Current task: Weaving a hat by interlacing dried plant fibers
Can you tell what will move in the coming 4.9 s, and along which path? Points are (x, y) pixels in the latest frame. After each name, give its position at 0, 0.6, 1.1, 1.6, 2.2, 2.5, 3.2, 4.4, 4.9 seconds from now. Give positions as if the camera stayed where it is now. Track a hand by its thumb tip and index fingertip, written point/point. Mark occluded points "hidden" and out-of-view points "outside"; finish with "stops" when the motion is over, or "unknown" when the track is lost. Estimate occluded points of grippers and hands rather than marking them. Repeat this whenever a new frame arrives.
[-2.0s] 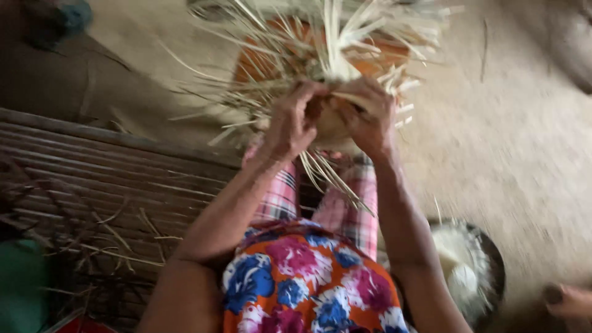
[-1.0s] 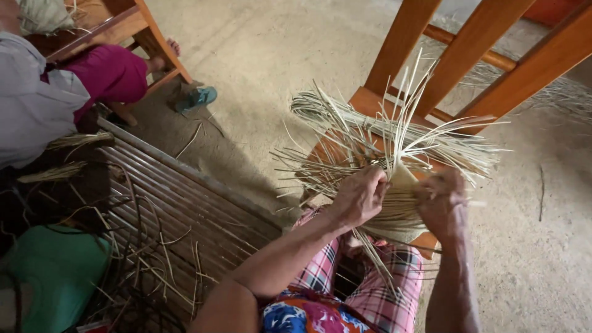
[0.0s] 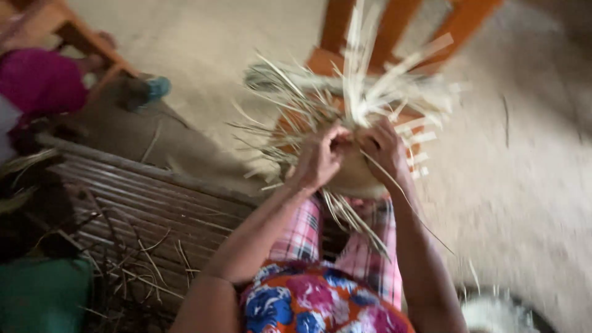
left hand: (346, 147)/(351, 138) (349, 142)/(351, 132) (349, 139)/(352, 133) (349, 135)/(349, 128) (349, 139)/(353, 132) (351, 130)/(348, 130) (349, 135)/(355, 130) (355, 128)/(357, 126) (353, 125)/(356, 118)
right hand: (363, 137)/(361, 139) (364, 131)/(367, 128) (365, 128)/(365, 134) (377, 130)/(383, 122) (359, 124)/(364, 128) (392, 127)/(396, 121) (364, 123)/(367, 127) (364, 118)/(368, 126) (372, 124)/(376, 111)

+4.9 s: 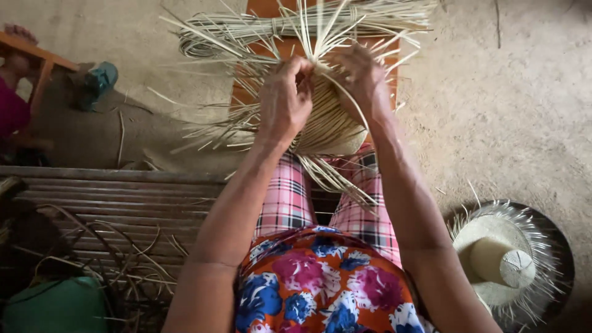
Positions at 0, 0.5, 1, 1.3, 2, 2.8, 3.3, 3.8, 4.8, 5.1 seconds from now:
left hand: (309, 81)/(310, 72) (311, 82)/(306, 75) (311, 75)/(306, 72) (312, 80)/(311, 69) (312, 70)/(304, 74) (317, 73)/(314, 75) (314, 76)/(311, 77) (308, 69)/(302, 68) (311, 67)/(312, 71) (314, 72)/(311, 74)
right hand: (332, 72)/(334, 55) (319, 66)/(320, 70) (358, 60)/(362, 55) (328, 72)/(313, 62) (355, 62)/(356, 63) (326, 69)/(321, 65) (318, 67)/(318, 67) (361, 62)/(366, 57) (319, 66)/(314, 66) (327, 62)/(317, 64)

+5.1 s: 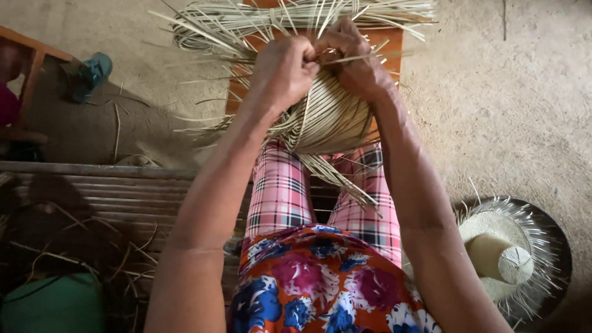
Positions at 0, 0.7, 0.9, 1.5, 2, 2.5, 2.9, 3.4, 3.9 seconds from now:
left hand: (315, 66)/(311, 68) (307, 52)/(300, 58) (305, 55)/(298, 63) (310, 64)/(299, 66) (303, 63)/(297, 70) (301, 47)/(304, 73) (309, 62)/(287, 64) (303, 63)/(306, 66) (297, 61)/(311, 59)
right hand: (329, 56)/(318, 58) (318, 60)/(319, 58) (322, 53)/(333, 64) (326, 57)/(329, 65) (340, 87)/(321, 68) (313, 58)/(311, 65) (334, 66)/(336, 79) (340, 73)/(353, 91) (371, 104)/(375, 78)

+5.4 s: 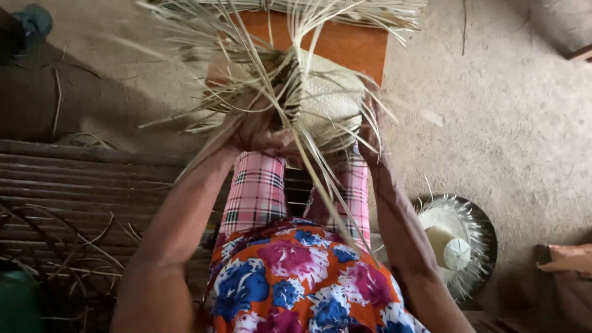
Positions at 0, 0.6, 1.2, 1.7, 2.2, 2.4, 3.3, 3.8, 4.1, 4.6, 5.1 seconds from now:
partly woven straw hat with long loose fibers: (319, 100) (315, 100) (298, 101) (297, 102) (298, 94) (292, 93) (306, 103) (311, 100) (311, 97) stops
left hand: (302, 140)/(300, 79) (296, 123)/(294, 93) (284, 120)/(256, 97) (299, 97)/(285, 87) (249, 80)/(258, 53) (260, 88)/(280, 91) (281, 144)/(282, 123) (286, 134)/(286, 128) (289, 136)/(290, 126) (287, 138)/(286, 125) (287, 127)/(285, 121)
right hand: (371, 116)/(378, 100) (356, 111)/(359, 84) (429, 234)/(431, 246) (288, 146)/(287, 119) (243, 80)/(296, 88) (264, 64)/(293, 70) (307, 127)/(307, 124) (285, 123)/(292, 127) (279, 141)/(283, 136) (291, 114)/(310, 119) (321, 108)/(319, 109)

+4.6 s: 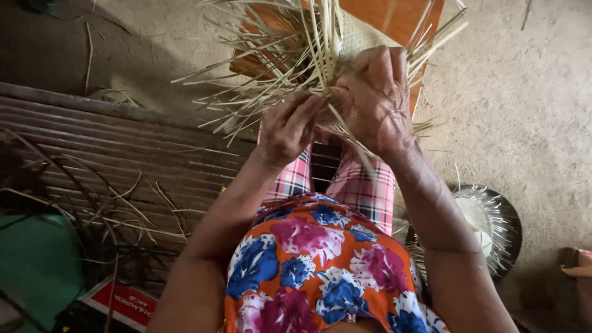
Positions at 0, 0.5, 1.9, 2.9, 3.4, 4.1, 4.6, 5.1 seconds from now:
partly woven straw hat with long loose fibers: (353, 69) (354, 64) (360, 60) (360, 62) (362, 66) (368, 63) (364, 66) (363, 60)
left hand: (318, 111)/(319, 97) (320, 99)/(319, 92) (324, 91)/(330, 81) (331, 85)/(332, 75) (327, 88)/(332, 79) (335, 94)/(338, 73) (326, 80)/(335, 73) (333, 73)/(339, 66)
right hand: (326, 85)/(347, 91) (359, 80)/(358, 82) (347, 74)/(339, 76) (356, 69)/(349, 70) (346, 63)/(349, 67) (344, 75)/(348, 70) (360, 60)/(365, 71) (344, 58)/(348, 60)

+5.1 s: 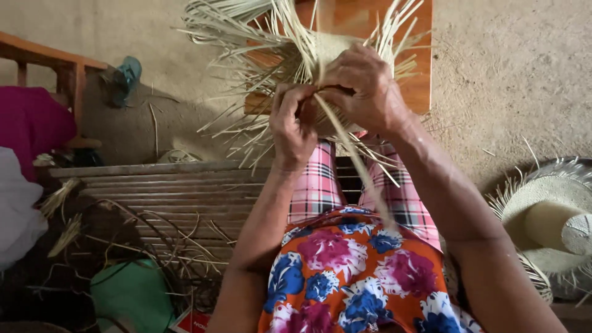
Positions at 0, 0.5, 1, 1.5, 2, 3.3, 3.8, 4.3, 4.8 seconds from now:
left hand: (310, 99)/(312, 92) (312, 101)/(312, 94) (313, 89)/(311, 85) (309, 93)/(313, 87) (316, 90)/(317, 86) (313, 88)/(315, 79) (311, 77)/(309, 80) (315, 79)/(314, 72) (315, 84)/(312, 71)
right hand: (318, 83)/(322, 83) (324, 68)/(333, 74) (325, 72)/(326, 69) (316, 80)/(322, 79) (315, 86)/(319, 83) (320, 75)/(319, 78) (333, 59)/(331, 54) (321, 63)/(327, 58) (327, 53)/(332, 58)

